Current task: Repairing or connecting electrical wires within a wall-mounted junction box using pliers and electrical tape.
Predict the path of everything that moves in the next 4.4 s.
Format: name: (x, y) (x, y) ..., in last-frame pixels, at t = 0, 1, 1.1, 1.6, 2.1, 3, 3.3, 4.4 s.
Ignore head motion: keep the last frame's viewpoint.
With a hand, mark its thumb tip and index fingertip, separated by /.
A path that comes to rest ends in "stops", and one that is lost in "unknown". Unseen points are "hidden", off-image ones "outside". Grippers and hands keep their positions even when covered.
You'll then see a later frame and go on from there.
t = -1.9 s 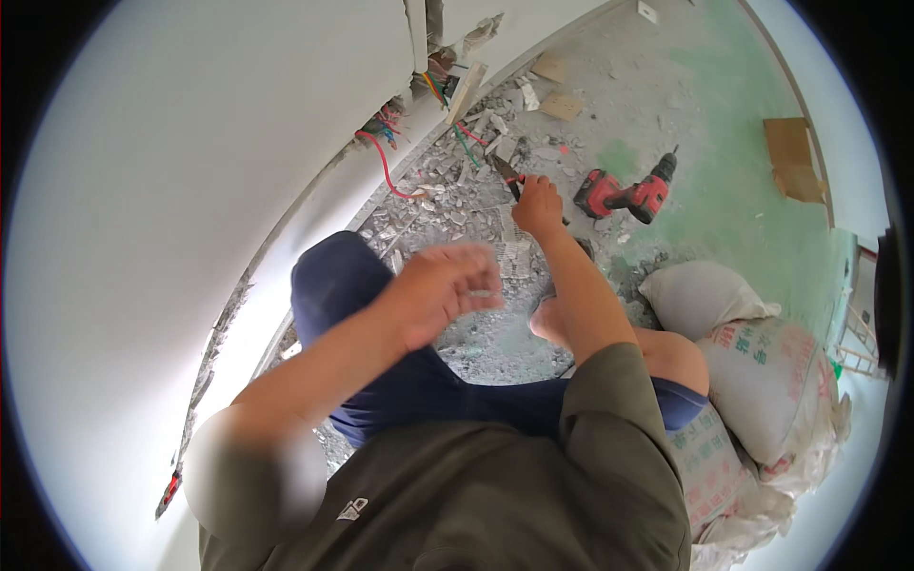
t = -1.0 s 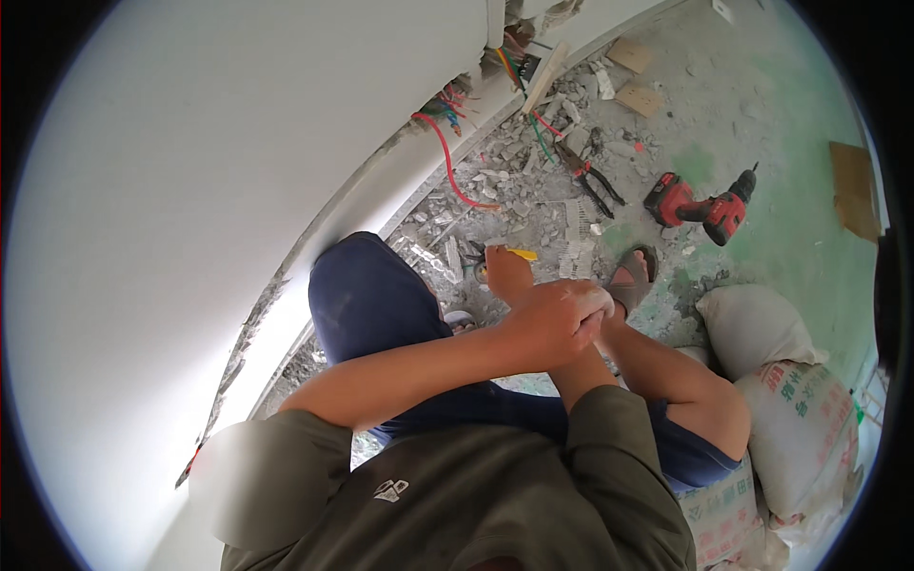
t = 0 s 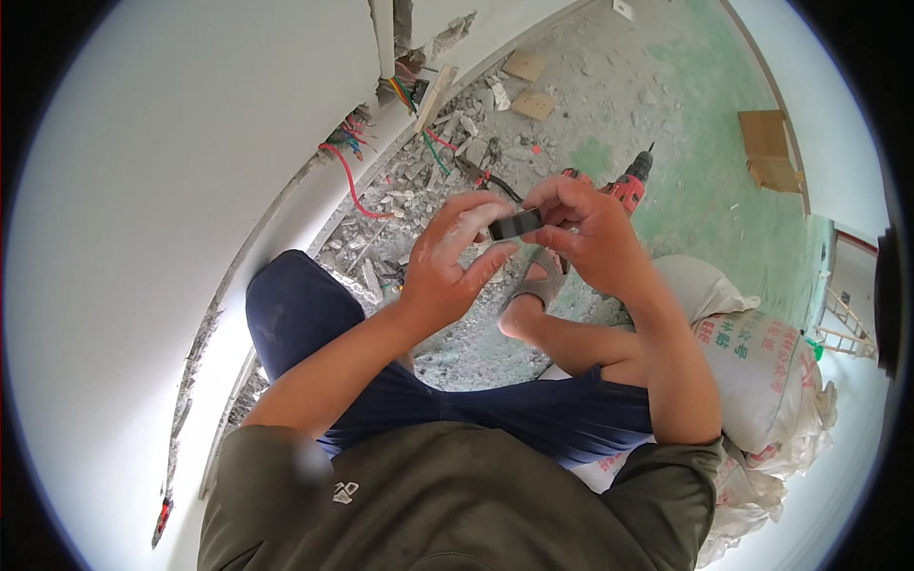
black electrical tape roll: (516, 224) (501, 215) (503, 209) (486, 207) (385, 205) (357, 186) (358, 170) (346, 165)
left hand: (509, 250)/(502, 204) (506, 238)/(487, 211) (507, 239)/(492, 211) (489, 233)/(483, 208) (375, 182)/(386, 187) (366, 179)/(354, 173) (345, 167)/(359, 168) (332, 165)/(350, 162)
right hand: (537, 234)/(534, 205) (520, 224)/(519, 174) (527, 218)/(525, 170) (518, 209)/(514, 200) (405, 184)/(403, 190) (390, 171)/(390, 171) (376, 157)/(375, 161) (376, 161)/(371, 150)

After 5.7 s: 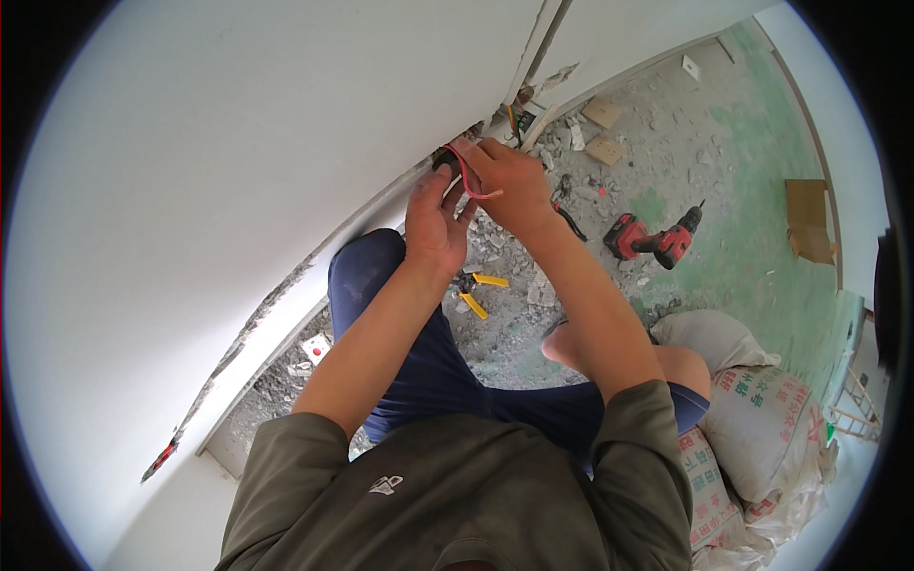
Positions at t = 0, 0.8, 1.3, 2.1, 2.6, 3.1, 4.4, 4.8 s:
black electrical tape roll: (447, 163) (479, 148) (484, 164) (447, 176) (444, 182) (486, 160) (458, 162) (492, 158)
left hand: (438, 170)/(447, 169) (461, 159)/(477, 159) (453, 157)/(465, 169) (453, 183)/(454, 181) (455, 193)/(446, 176) (452, 154)/(463, 155) (454, 166)/(468, 165) (459, 160)/(466, 156)
right hand: (472, 167)/(463, 140) (492, 158)/(489, 137) (488, 181)/(498, 174) (469, 179)/(462, 193) (476, 165)/(476, 153) (493, 171)/(502, 151) (481, 168)/(476, 145) (501, 172)/(506, 160)

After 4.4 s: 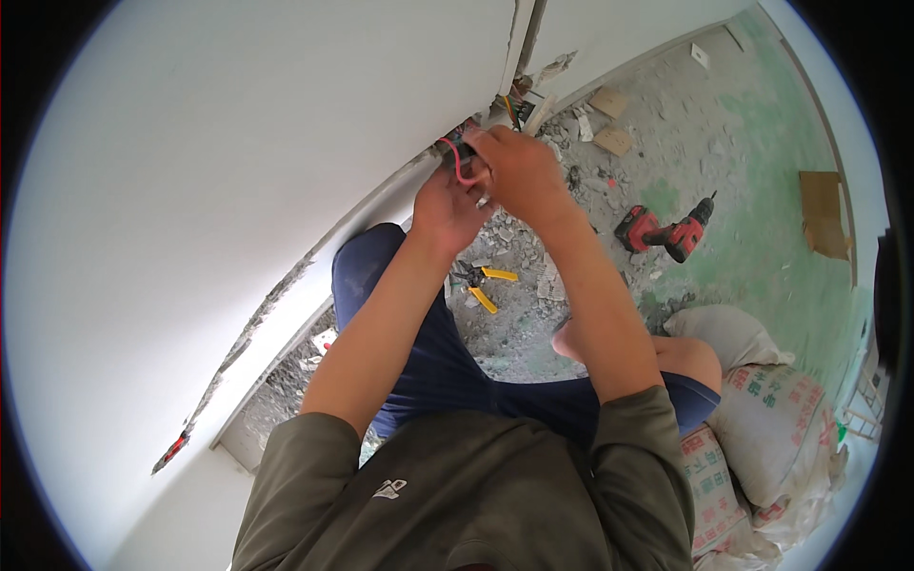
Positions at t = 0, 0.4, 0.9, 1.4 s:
black electrical tape roll: (460, 156) (494, 150) (485, 168) (450, 168)
left hand: (457, 159)/(471, 158) (462, 153)/(469, 149) (473, 154)/(474, 155) (471, 155)/(465, 176)
right hand: (483, 161)/(477, 138) (503, 164)/(509, 152) (479, 179)/(482, 185) (455, 197)/(455, 201)

